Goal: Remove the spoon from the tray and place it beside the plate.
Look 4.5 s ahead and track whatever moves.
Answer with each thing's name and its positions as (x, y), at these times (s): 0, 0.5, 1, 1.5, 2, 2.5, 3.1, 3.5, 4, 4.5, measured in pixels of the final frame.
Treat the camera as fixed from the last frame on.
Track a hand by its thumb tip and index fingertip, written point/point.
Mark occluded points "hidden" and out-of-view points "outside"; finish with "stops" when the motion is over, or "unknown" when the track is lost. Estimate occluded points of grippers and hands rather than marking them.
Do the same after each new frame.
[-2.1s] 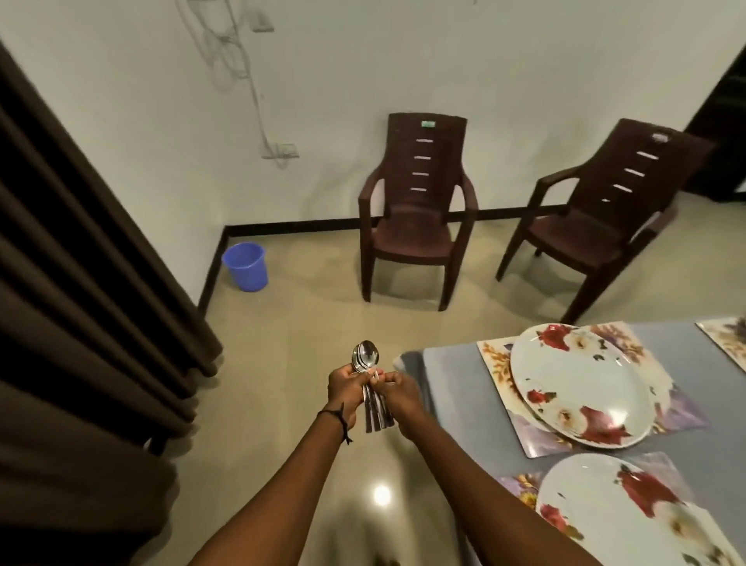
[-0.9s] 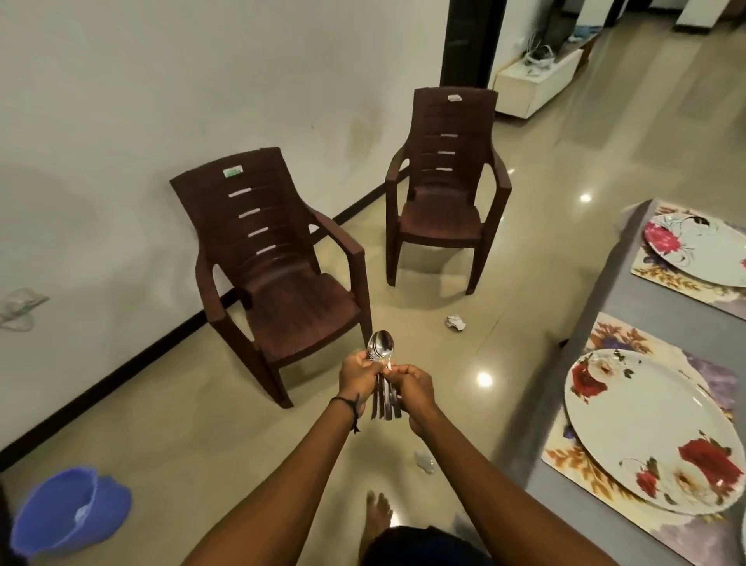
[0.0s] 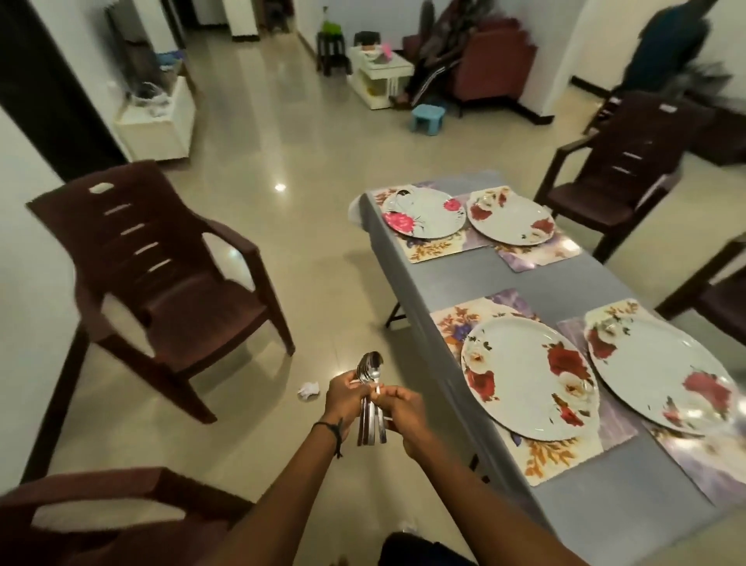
metal spoon: hidden hidden hidden hidden (587, 431) (584, 455) (586, 443) stops
metal spoon: hidden hidden hidden hidden hidden hidden hidden hidden (446, 283) (437, 255)
metal spoon: (371, 396) (444, 350) (496, 344) (540, 367) (569, 378) (550, 369) (552, 365) (518, 326) (434, 266) (401, 236)
left hand: (376, 389)/(376, 381) (449, 348)/(454, 343) (508, 339)/(510, 339) (550, 366)/(555, 366) (587, 387)/(588, 386) (564, 375)/(565, 373) (568, 370)/(570, 367) (532, 328)/(529, 326) (443, 266)/(443, 266) (409, 239)/(409, 235)
right hand: (373, 400)/(374, 399) (442, 357)/(444, 357) (498, 350)/(498, 350) (538, 372)/(539, 374) (579, 415)/(582, 417) (590, 447)/(586, 446) (607, 428)/(600, 425) (520, 334)/(526, 335) (445, 279)/(444, 277) (431, 251)/(429, 250)

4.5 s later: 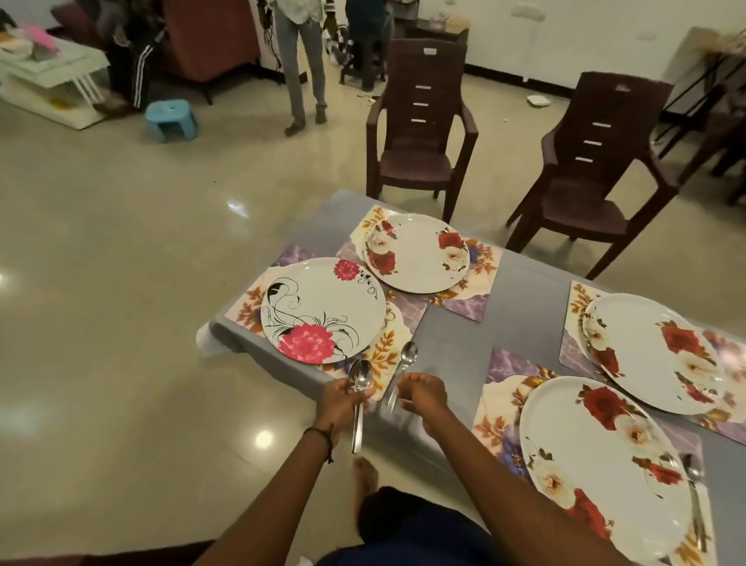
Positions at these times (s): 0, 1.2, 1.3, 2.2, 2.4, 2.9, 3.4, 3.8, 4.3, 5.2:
metal spoon: (401, 373) (388, 352) stops
metal spoon: hidden hidden hidden (269, 307) (288, 296) (319, 285) (291, 275) (237, 241) (262, 194) (350, 171)
metal spoon: (359, 400) (324, 336) (322, 334) (271, 315) (259, 299) (275, 284) (252, 276) (206, 250) (240, 198) (357, 165)
left hand: (373, 397)/(369, 391) (331, 331)/(331, 330) (327, 329)/(329, 328) (281, 309)/(275, 315) (266, 286)/(269, 296) (282, 279)/(275, 285) (262, 268)/(253, 278) (214, 246)/(215, 249) (247, 194)/(249, 197) (356, 166)/(355, 168)
right hand: (403, 385)/(399, 383) (396, 344)/(395, 348) (384, 334)/(380, 339) (282, 326)/(276, 317) (297, 309)/(291, 306) (329, 306)/(323, 308) (302, 296)/(294, 304) (252, 257)/(247, 254) (273, 211)/(270, 208) (352, 189)/(350, 191)

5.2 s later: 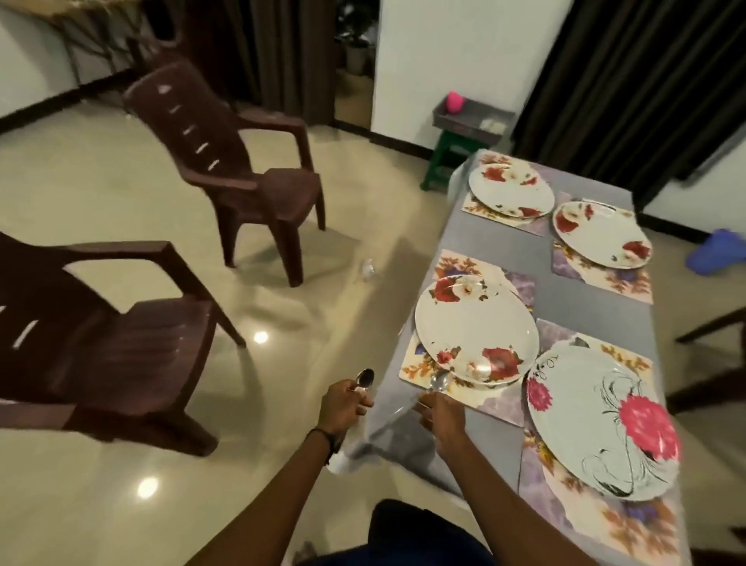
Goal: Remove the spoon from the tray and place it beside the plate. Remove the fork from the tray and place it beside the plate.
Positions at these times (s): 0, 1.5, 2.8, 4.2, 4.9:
metal spoon: (427, 392) (457, 359) hidden hidden hidden
metal spoon: (356, 394) (409, 292) (505, 199) (517, 196) hidden
left hand: (359, 396)/(365, 399) (417, 300)/(415, 302) (485, 204)/(482, 205) (506, 166)/(513, 169) (473, 101)/(475, 94)
right hand: (415, 399)/(417, 404) (431, 321)/(424, 321) (498, 210)/(496, 210) (515, 180)/(521, 183) (485, 106)/(497, 109)

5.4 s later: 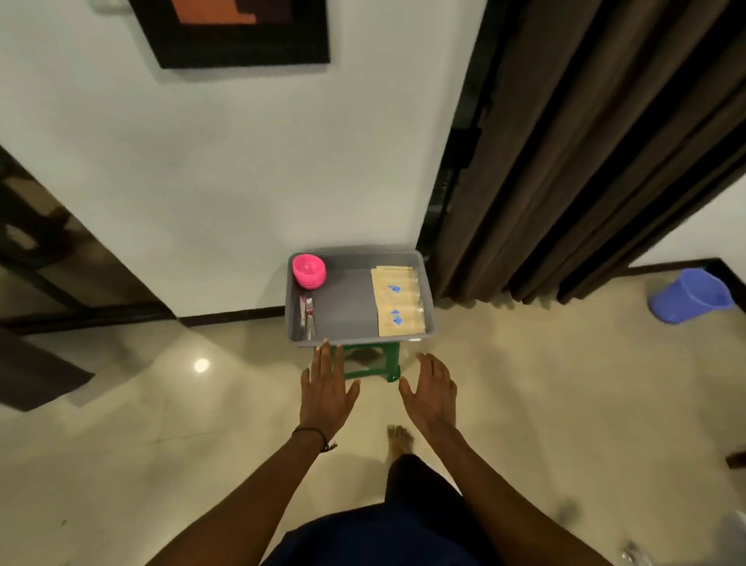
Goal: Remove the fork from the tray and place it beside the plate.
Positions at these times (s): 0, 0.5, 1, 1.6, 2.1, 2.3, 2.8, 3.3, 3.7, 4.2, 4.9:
metal fork: (310, 315) (310, 315) (310, 315) (310, 316) (359, 302) (420, 301) (632, 332) outside outside outside outside
left hand: (355, 386)/(337, 352) (339, 330)/(318, 312) (310, 311)/(312, 312) (308, 318)/(312, 319) (356, 304)/(364, 301) (418, 295)/(422, 300) (641, 326)/(642, 331) outside outside outside outside
right hand: (403, 380)/(419, 358) (359, 310)/(362, 305) (317, 309)/(318, 309) (312, 315)/(312, 321) (361, 303)/(353, 306) (421, 300)/(412, 299) (629, 331)/(629, 332) outside outside outside outside

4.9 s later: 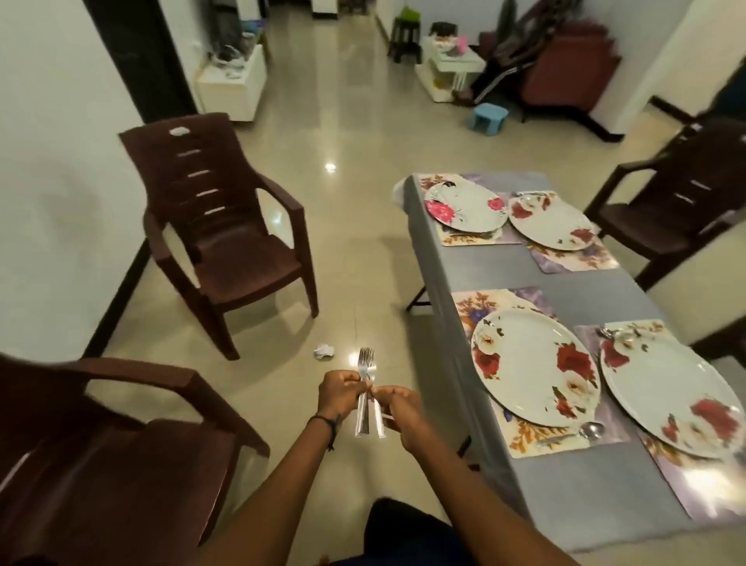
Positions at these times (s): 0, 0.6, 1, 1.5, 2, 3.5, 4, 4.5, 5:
metal fork: hidden (442, 340) (476, 317) (500, 305) (503, 308) (509, 310) stops
metal fork: (367, 391) (435, 330) (471, 295) (481, 271) (486, 262) (431, 172) (439, 157) (449, 158) (452, 158)
left hand: (372, 386)/(364, 395) (443, 333)/(439, 333) (474, 304)/(467, 300) (484, 280)/(481, 277) (487, 273)/(485, 266) (435, 176)/(429, 179) (441, 164)/(435, 160) (450, 165)/(445, 158) (452, 162)/(446, 160)
right hand: (375, 396)/(373, 398) (444, 339)/(441, 338) (476, 316)/(471, 314) (502, 298)/(497, 302) (514, 303)/(506, 310) (446, 185)/(446, 182) (448, 172)/(447, 169) (454, 175)/(453, 180) (458, 170)/(454, 174)

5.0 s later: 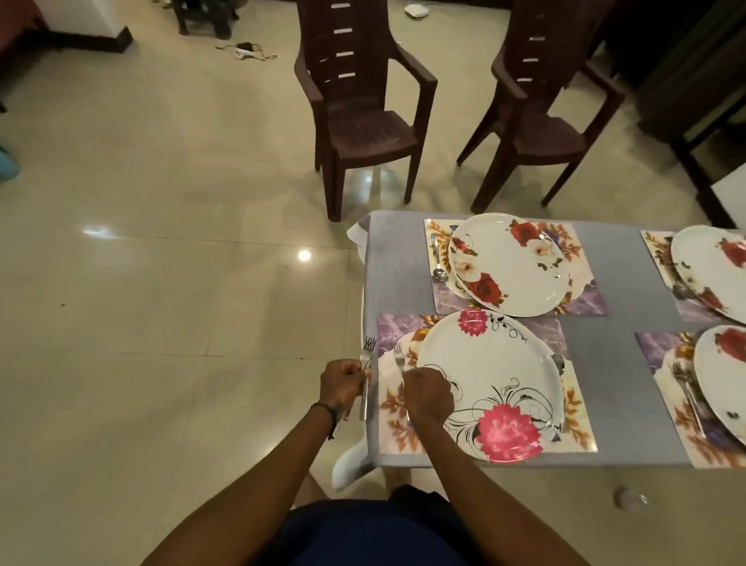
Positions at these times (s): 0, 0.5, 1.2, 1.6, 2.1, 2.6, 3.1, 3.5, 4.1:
metal fork: hidden hidden (299, 272) (295, 201) (361, 114) (429, 91) (510, 118) (579, 169) (593, 235)
metal fork: (365, 376) (364, 370) (292, 278) (287, 210) (341, 114) (422, 90) (498, 120) (578, 164) (628, 235)
left hand: (367, 375)/(359, 388) (363, 365)/(366, 370) (302, 273)/(305, 280) (293, 208)/(297, 212) (347, 110)/(347, 117) (430, 90)/(428, 94) (498, 122)/(500, 123) (579, 168)/(578, 166) (625, 236)/(623, 235)
right hand: (414, 376)/(408, 383) (363, 367)/(363, 364) (300, 275)/(304, 280) (304, 210)/(302, 211) (367, 127)/(362, 128) (437, 105)/(433, 104) (503, 137)/(501, 137) (562, 190)/(565, 187) (574, 252)/(570, 247)

